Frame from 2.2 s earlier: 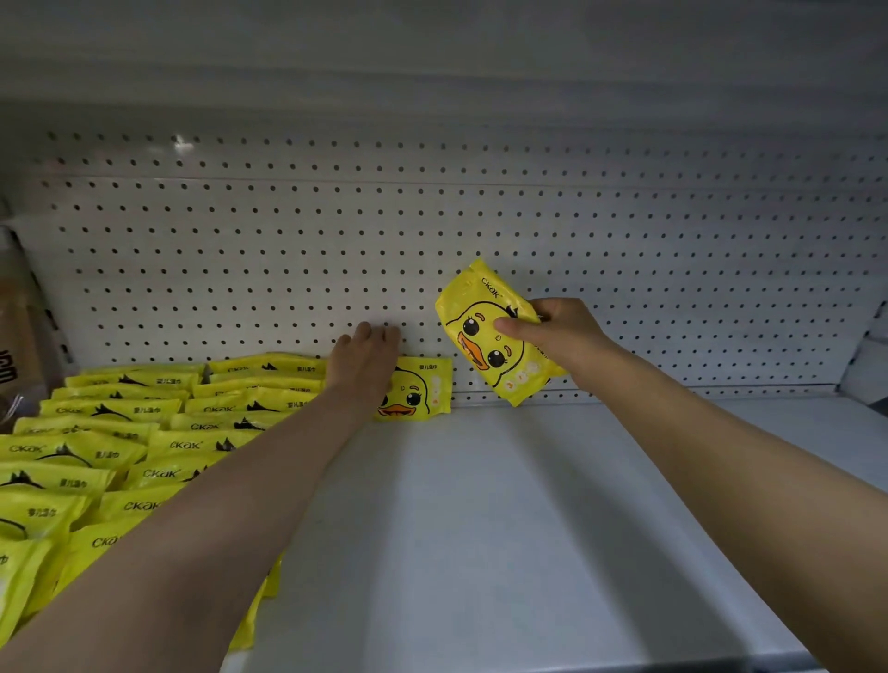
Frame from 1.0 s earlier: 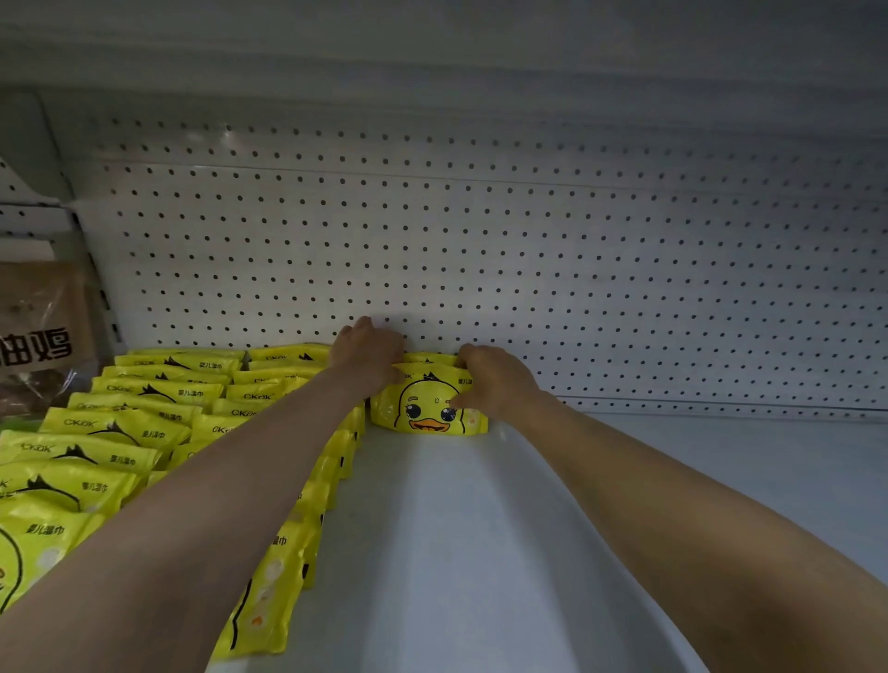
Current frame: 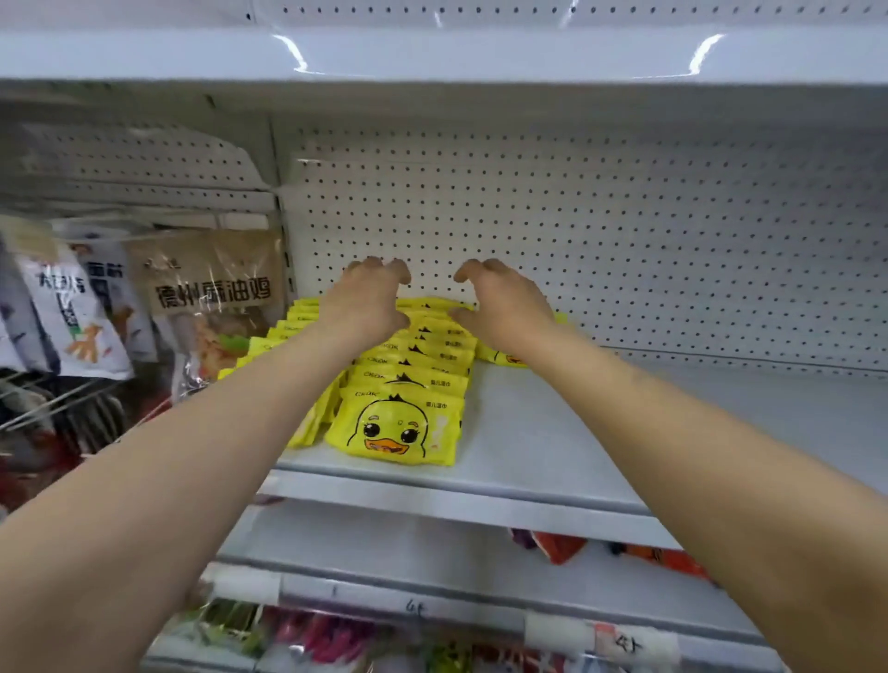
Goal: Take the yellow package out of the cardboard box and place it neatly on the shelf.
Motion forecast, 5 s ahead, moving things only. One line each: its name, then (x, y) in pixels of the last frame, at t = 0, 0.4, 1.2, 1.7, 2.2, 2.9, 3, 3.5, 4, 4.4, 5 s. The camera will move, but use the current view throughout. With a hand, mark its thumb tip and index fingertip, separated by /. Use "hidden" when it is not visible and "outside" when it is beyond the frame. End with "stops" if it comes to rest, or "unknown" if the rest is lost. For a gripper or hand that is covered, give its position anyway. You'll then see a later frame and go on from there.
yellow duck wipes pack: hidden hidden hidden hidden outside outside outside outside outside outside (164, 640)
left hand: (403, 320)/(406, 279) (218, 384)/(197, 356) outside outside outside outside outside outside outside outside outside
right hand: (452, 309)/(460, 276) (276, 380)/(285, 338) outside outside outside outside outside outside outside outside (156, 619)/(161, 626)

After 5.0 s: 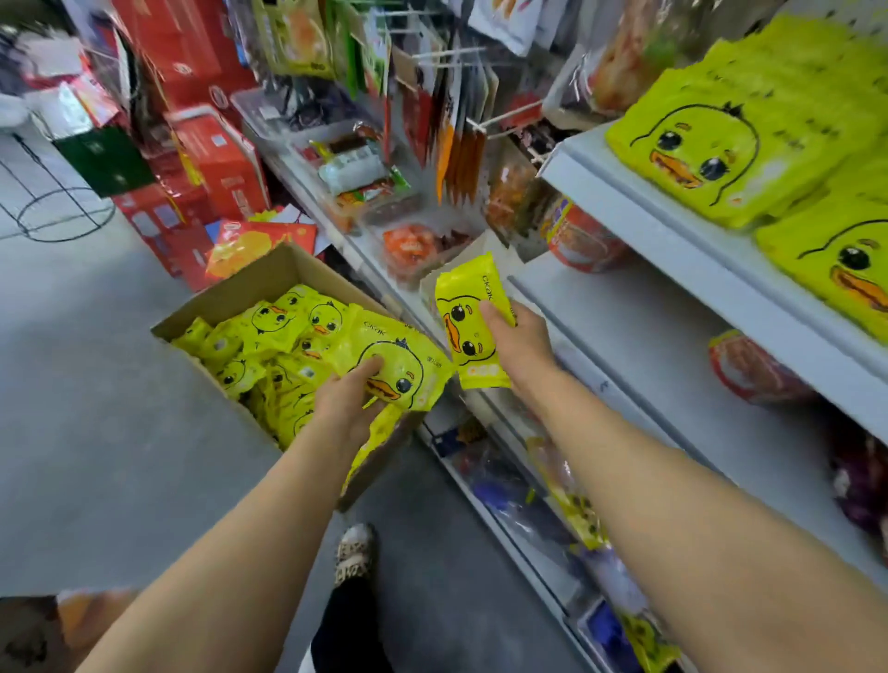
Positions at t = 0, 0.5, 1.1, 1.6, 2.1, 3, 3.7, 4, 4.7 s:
yellow duck wipes pack: (393, 361) (496, 289) outside outside outside outside outside outside outside
yellow duck wipes pack: (475, 321) (758, 255) outside hidden hidden outside outside outside outside
left hand: (387, 358)/(361, 368) (484, 293)/(462, 301) outside outside outside outside outside outside outside
right hand: (478, 301)/(474, 308) (820, 179)/(758, 182) outside unknown

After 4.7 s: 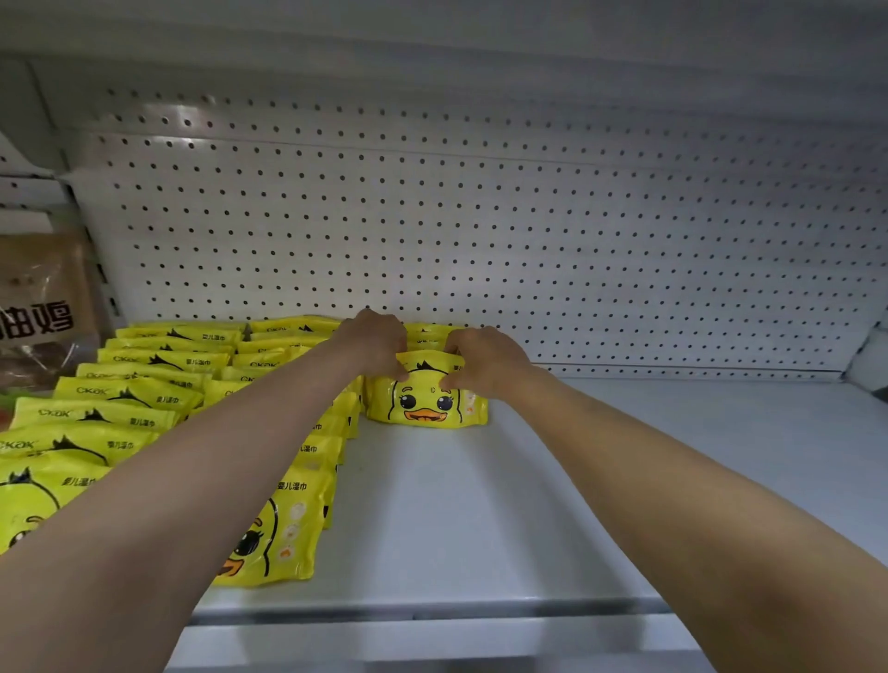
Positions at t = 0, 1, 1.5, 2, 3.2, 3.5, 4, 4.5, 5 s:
yellow duck wipes pack: (426, 391) (420, 427) stops
left hand: (412, 375)/(400, 351) (321, 442)/(294, 374) outside unknown
right hand: (439, 384)/(446, 352) (395, 420)/(382, 368) outside unknown

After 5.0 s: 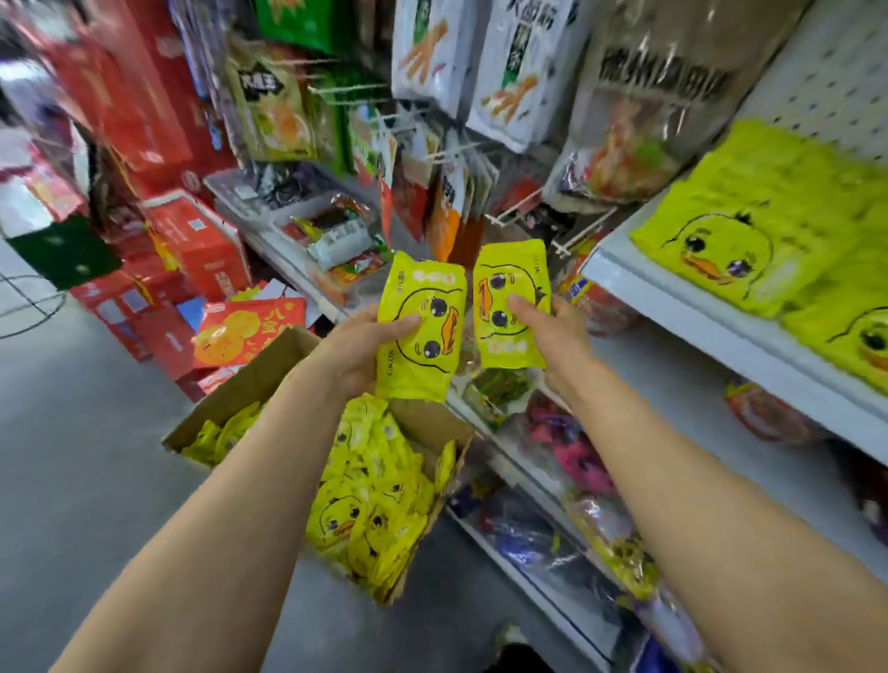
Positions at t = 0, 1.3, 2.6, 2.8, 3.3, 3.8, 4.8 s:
yellow duck wipes pack: (420, 327) outside outside outside outside outside hidden
yellow duck wipes pack: (511, 304) outside outside outside outside outside outside
left hand: (418, 328)/(427, 316) outside outside outside outside outside (714, 122)/(719, 49)
right hand: (510, 301)/(513, 295) outside outside outside outside outside (785, 132)/(809, 61)

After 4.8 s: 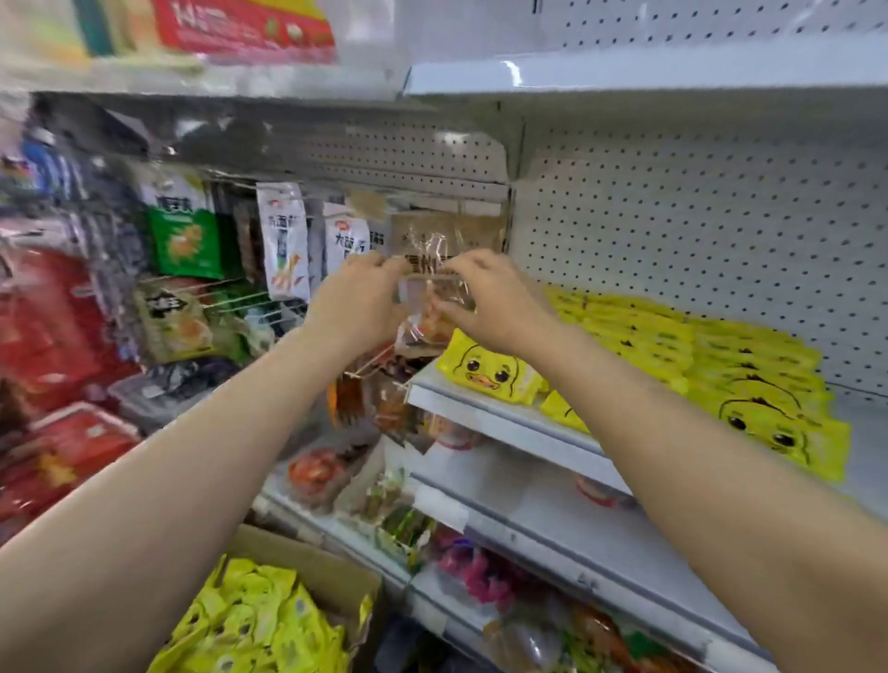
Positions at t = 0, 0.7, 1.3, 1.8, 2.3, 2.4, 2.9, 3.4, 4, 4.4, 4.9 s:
yellow duck wipes pack: hidden (182, 626) (182, 626) (182, 626) (195, 627) (200, 634) (216, 622) (263, 514) (493, 407) (752, 401) (822, 436)
yellow duck wipes pack: hidden (234, 628) (234, 628) (234, 628) (248, 631) (254, 632) (278, 604) (333, 494) (553, 312) (813, 309) outside
left hand: (408, 303)/(403, 268) (162, 407)/(148, 380) (187, 538)/(169, 529) (187, 627)/(163, 613) (199, 631)/(160, 606) (202, 638)/(163, 624) (216, 615)/(172, 629) (257, 531)/(249, 525) (491, 422)/(487, 397) (726, 410)/(688, 368) (770, 435)/(757, 384)
right hand: (439, 303)/(445, 269) (199, 395)/(203, 365) (217, 526)/(225, 515) (233, 621)/(240, 587) (248, 637)/(259, 625) (257, 637)/(264, 628) (284, 607)/(286, 596) (335, 507)/(337, 494) (552, 340)/(552, 319) (788, 328)/(788, 301) outside/(886, 343)

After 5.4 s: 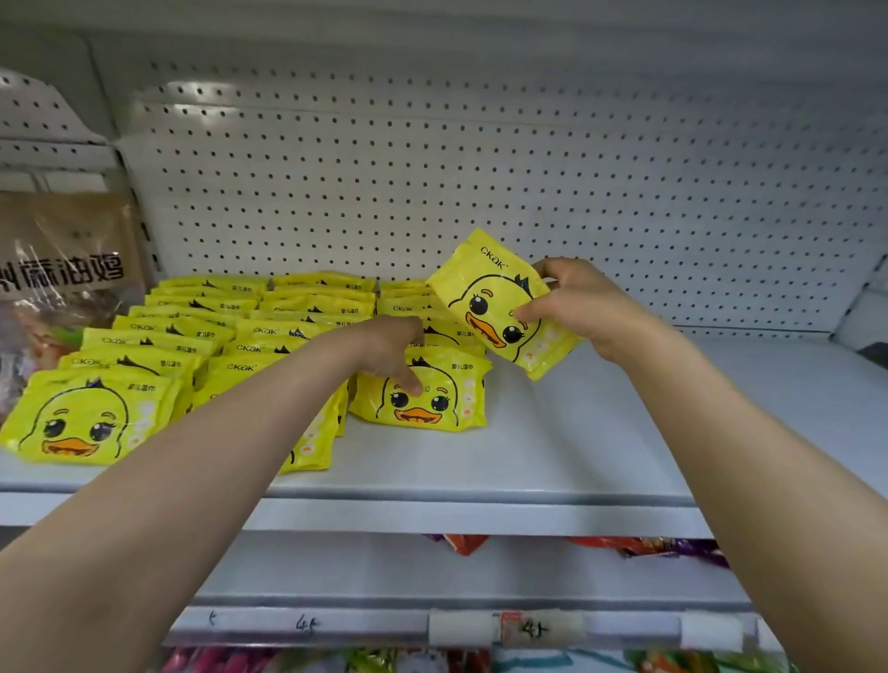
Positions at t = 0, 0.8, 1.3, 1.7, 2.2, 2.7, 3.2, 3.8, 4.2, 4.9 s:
yellow duck wipes pack: (420, 389) (404, 380) (404, 380) (404, 380) hidden hidden hidden hidden hidden hidden
yellow duck wipes pack: (505, 305) (486, 338) (416, 413) (415, 408) (391, 409) (391, 409) hidden hidden hidden hidden
left hand: (423, 393)/(421, 338) (416, 296)/(401, 289) (402, 400)/(401, 369) (404, 391)/(399, 363) (377, 378)/(378, 325) outside outside outside outside outside
right hand: (515, 316)/(515, 289) (501, 342)/(494, 315) (431, 406)/(418, 384) (433, 400)/(431, 357) (429, 373)/(424, 330) outside outside outside outside outside

